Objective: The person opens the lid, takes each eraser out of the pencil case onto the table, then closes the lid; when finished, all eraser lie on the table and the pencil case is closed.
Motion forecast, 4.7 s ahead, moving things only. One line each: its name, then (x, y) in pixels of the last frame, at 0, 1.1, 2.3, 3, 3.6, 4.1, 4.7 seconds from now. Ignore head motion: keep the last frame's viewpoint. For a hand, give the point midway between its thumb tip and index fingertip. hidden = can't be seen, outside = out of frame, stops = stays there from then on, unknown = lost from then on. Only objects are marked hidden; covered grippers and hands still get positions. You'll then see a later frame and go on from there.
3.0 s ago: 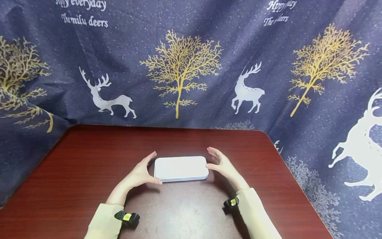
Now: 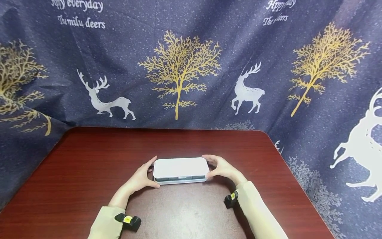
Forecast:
right hand: (203, 167) (205, 167) (205, 152) (205, 147) (204, 145) (207, 141) (178, 148)

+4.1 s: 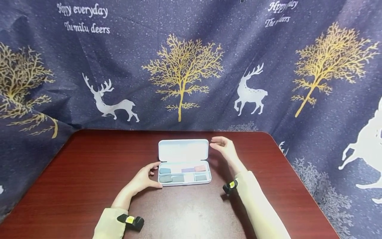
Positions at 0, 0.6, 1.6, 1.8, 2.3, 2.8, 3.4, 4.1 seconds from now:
blue eraser: (165, 171) (165, 171) (165, 171) (164, 171) (164, 170) (165, 171) (166, 169) (176, 162)
right hand: (210, 142) (181, 150) (164, 169) (163, 169) (163, 170) (163, 170) (162, 169) (174, 161)

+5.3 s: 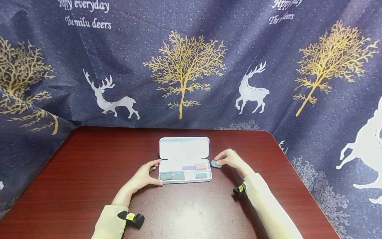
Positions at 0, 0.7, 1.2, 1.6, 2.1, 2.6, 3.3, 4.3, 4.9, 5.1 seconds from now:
cream eraser: (176, 169) (176, 169) (176, 169) (176, 169) (176, 169) (176, 169) (175, 169) (175, 168) (196, 160) (207, 159)
right hand: (215, 162) (213, 162) (214, 162) (210, 157) (190, 159) (175, 167) (174, 168) (174, 168) (196, 159) (206, 158)

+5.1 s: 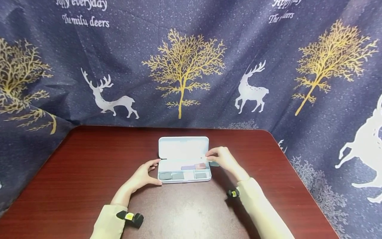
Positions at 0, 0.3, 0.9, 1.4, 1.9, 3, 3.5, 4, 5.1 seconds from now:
cream eraser: (206, 159) (223, 161) stops
right hand: (206, 158) (221, 160) (225, 163) (223, 162) (223, 162) (193, 163) (184, 167) stops

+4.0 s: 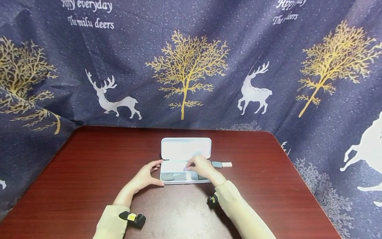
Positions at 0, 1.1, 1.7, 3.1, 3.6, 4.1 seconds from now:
purple eraser: (187, 169) (188, 168) (200, 162) (239, 166) stops
right hand: (186, 169) (186, 169) (199, 161) (236, 163) stops

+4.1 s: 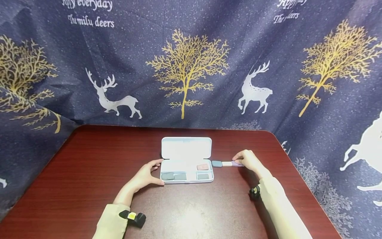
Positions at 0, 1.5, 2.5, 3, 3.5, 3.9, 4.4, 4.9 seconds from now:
pink eraser: (202, 167) (201, 167) (201, 167) (202, 167) (202, 167) (206, 165) (232, 158) (250, 161)
right hand: (234, 161) (199, 166) (199, 168) (199, 168) (199, 169) (203, 165) (228, 158) (247, 160)

